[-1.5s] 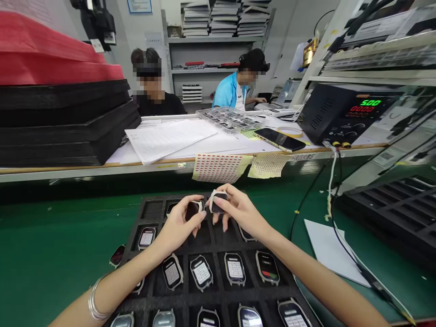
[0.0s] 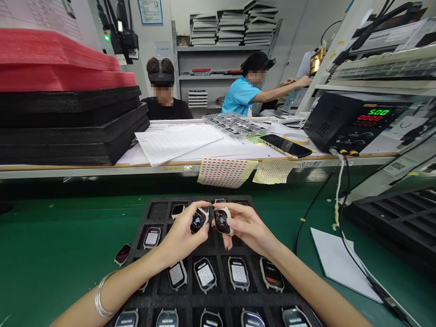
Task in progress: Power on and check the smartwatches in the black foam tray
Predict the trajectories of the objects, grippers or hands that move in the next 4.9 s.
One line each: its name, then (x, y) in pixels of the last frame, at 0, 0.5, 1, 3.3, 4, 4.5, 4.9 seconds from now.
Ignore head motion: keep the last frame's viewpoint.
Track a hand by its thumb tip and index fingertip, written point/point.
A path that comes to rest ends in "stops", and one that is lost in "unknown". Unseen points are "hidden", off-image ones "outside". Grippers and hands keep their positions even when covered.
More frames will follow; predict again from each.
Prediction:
silver square smartwatch: (199, 220) (204, 222) (201, 217) (64, 216) (203, 213) (203, 217) (203, 219)
silver square smartwatch: (222, 220) (225, 221) (224, 219) (225, 207) (223, 214) (224, 220) (222, 221)
left hand: (207, 224)/(211, 205) (210, 224)/(214, 210) (210, 223)/(207, 197) (82, 206)/(83, 202) (210, 218)/(212, 205) (211, 221)/(213, 207) (211, 222)/(214, 208)
right hand: (228, 220)/(214, 203) (231, 217)/(217, 203) (230, 217)/(215, 200) (223, 206)/(217, 193) (227, 217)/(217, 200) (227, 219)/(215, 204) (226, 221)/(214, 206)

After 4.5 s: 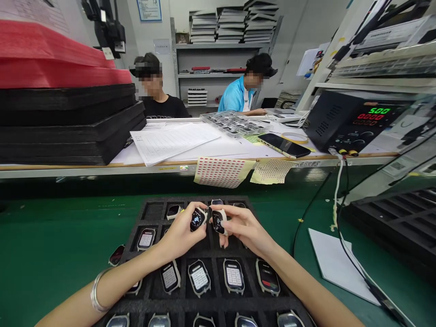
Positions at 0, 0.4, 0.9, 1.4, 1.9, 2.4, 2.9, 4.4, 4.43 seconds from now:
silver square smartwatch: (219, 222) (217, 223) (218, 222) (218, 222) (220, 218) (223, 216) (221, 213) (219, 225) (219, 224)
left hand: (205, 223)/(208, 208) (206, 224)/(209, 209) (204, 224)/(208, 209) (203, 224)/(207, 208) (205, 225)/(202, 201) (201, 219)/(203, 204) (203, 219)/(203, 205) (203, 227)/(207, 213) (203, 227)/(207, 213)
right hand: (221, 222)/(209, 205) (220, 223)/(208, 207) (221, 224)/(209, 205) (221, 224)/(209, 204) (224, 218)/(211, 199) (223, 218)/(216, 194) (225, 214)/(217, 192) (221, 225)/(209, 207) (221, 225)/(209, 207)

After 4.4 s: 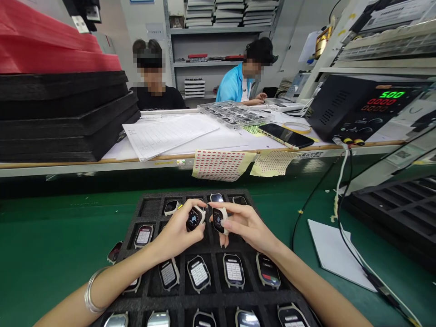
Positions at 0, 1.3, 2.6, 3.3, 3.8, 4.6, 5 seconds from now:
silver square smartwatch: (195, 218) (194, 211) (194, 214) (196, 202) (197, 207) (197, 210) (198, 212)
silver square smartwatch: (219, 220) (219, 214) (218, 212) (220, 203) (218, 205) (217, 208) (217, 211)
left hand: (202, 223)/(206, 208) (201, 218)/(201, 199) (204, 218)/(204, 202) (205, 204)/(205, 190) (206, 211)/(207, 196) (205, 214)/(209, 200) (205, 216)/(210, 204)
right hand: (221, 222)/(208, 202) (221, 215)/(211, 199) (222, 215)/(211, 196) (223, 201)/(211, 187) (222, 205)/(209, 192) (220, 210)/(208, 194) (220, 213)/(207, 199)

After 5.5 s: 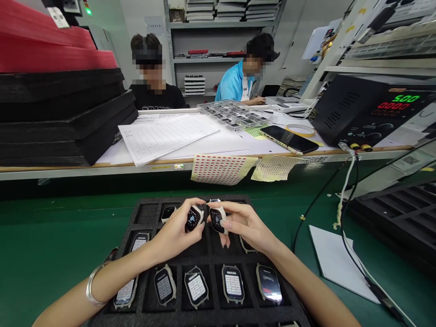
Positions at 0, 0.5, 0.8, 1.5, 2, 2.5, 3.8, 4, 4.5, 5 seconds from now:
silver square smartwatch: (193, 218) (193, 219) (193, 218) (193, 213) (195, 217) (195, 217) (197, 221) (201, 233) (191, 240) (191, 240)
silver square smartwatch: (217, 220) (217, 221) (216, 220) (218, 220) (221, 218) (222, 220) (223, 239) stops
silver square smartwatch: (247, 244) (247, 244) (247, 244) (247, 244) (247, 244) (247, 244) (246, 237) (245, 237) (239, 215) (224, 205)
silver smartwatch with yellow tag: (168, 213) (168, 213) (168, 213) (168, 213) (168, 213) (168, 213) (168, 213) (168, 213) (168, 212) (176, 198)
left hand: (202, 223)/(205, 206) (200, 225)/(205, 211) (201, 224)/(204, 210) (203, 218)/(202, 200) (198, 221)/(202, 204) (199, 221)/(202, 205) (205, 236)/(205, 213) (203, 244)/(206, 226) (175, 207)/(171, 210) (182, 192)/(185, 196)
right hand: (222, 222)/(208, 203) (221, 224)/(207, 206) (221, 223)/(206, 205) (222, 220)/(207, 202) (222, 218)/(212, 196) (221, 217)/(212, 197) (244, 236)/(241, 233) (243, 236)/(243, 229) (233, 213)/(229, 213) (229, 205)/(218, 189)

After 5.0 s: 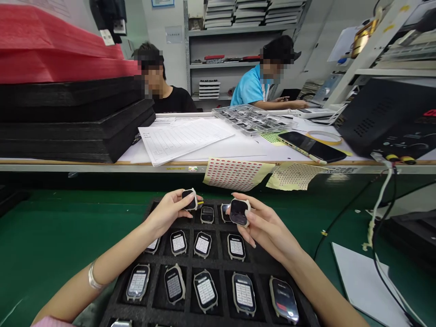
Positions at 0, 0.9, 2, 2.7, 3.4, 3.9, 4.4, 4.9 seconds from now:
silver square smartwatch: (239, 212) (236, 221) (233, 221) (230, 221) (226, 216) (228, 215) (229, 219) (233, 217)
silver smartwatch with yellow tag: (189, 200) (200, 209) (201, 214) (202, 215) (196, 214) (197, 215) (197, 211) (202, 213)
left hand: (196, 195)/(198, 199) (212, 213)/(209, 204) (208, 221)/(211, 209) (208, 221)/(211, 208) (202, 224)/(207, 210) (203, 223)/(207, 210) (209, 217)/(207, 204) (202, 221)/(208, 200)
right hand: (244, 211)/(232, 194) (240, 219)/(226, 203) (236, 220)/(224, 206) (233, 222)/(221, 205) (228, 220)/(219, 206) (229, 219)/(220, 205) (233, 219)/(221, 203) (235, 220)/(225, 197)

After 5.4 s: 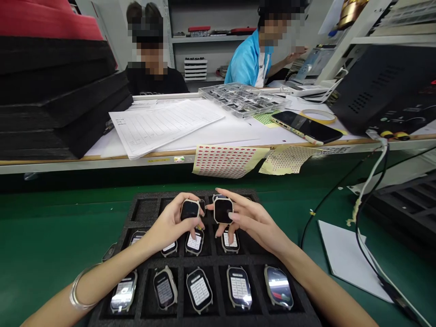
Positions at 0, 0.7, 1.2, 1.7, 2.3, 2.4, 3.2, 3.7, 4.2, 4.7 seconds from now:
silver square smartwatch: (223, 211) (223, 220) (223, 220) (221, 221) (222, 219) (221, 219) (222, 218) (224, 216) stops
left hand: (201, 218)/(199, 202) (198, 220)/(198, 209) (193, 222)/(197, 212) (193, 221)/(198, 211) (193, 219)/(196, 211) (193, 219)/(196, 211) (191, 216)/(193, 209) (198, 216)/(199, 196) (191, 218)/(201, 198) (192, 219)/(202, 201)
right hand: (230, 213)/(217, 187) (228, 222)/(213, 202) (228, 221)/(213, 202) (226, 221)/(211, 200) (224, 219)/(210, 199) (224, 219)/(210, 199) (226, 219)/(212, 199) (226, 213)/(213, 200) (225, 214)/(214, 192) (226, 218)/(215, 194)

